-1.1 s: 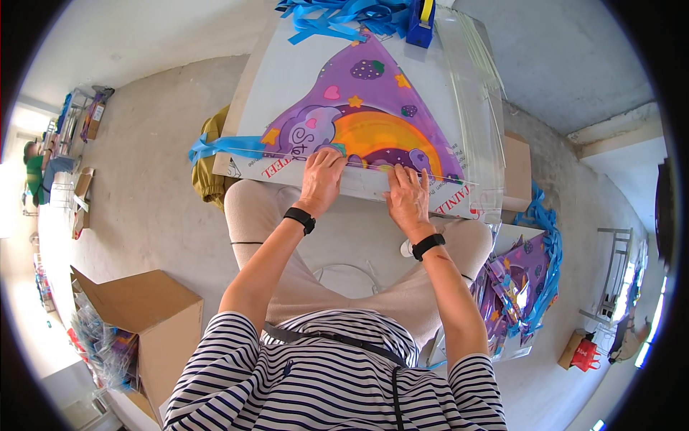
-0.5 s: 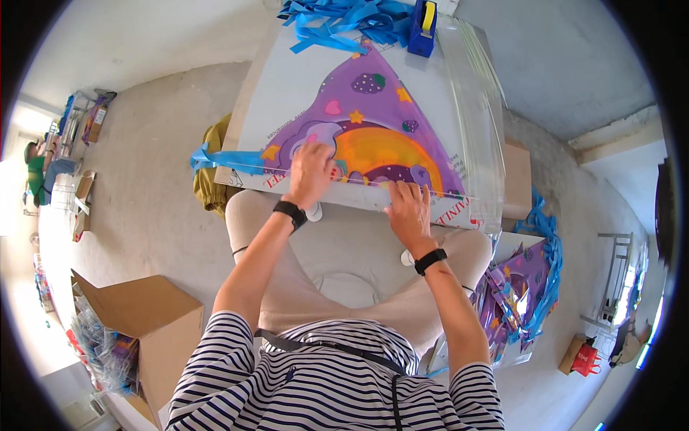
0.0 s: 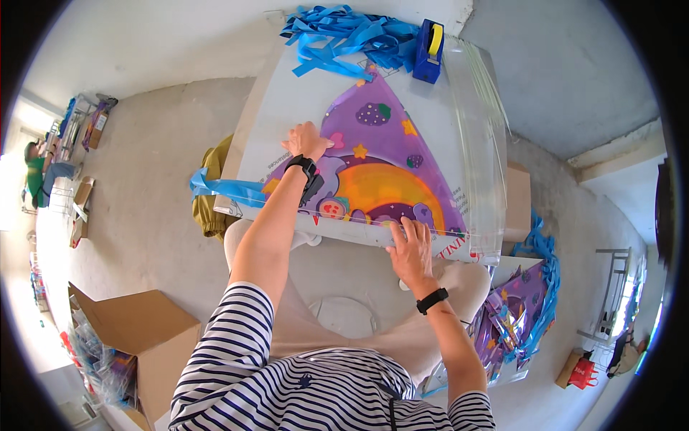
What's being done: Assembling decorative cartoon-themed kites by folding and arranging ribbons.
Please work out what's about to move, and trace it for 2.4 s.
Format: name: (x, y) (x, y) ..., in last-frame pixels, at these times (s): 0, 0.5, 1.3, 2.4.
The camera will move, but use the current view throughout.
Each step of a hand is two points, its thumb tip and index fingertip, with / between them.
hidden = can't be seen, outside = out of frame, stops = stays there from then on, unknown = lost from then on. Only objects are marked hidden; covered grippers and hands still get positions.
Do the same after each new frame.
left hand: (330, 144)/(315, 135) (325, 138)/(313, 134) (327, 143)/(322, 131) (286, 203)/(291, 197)
right hand: (392, 249)/(395, 223) (391, 247)/(395, 221) (390, 239)/(393, 220) (399, 222)/(398, 222)

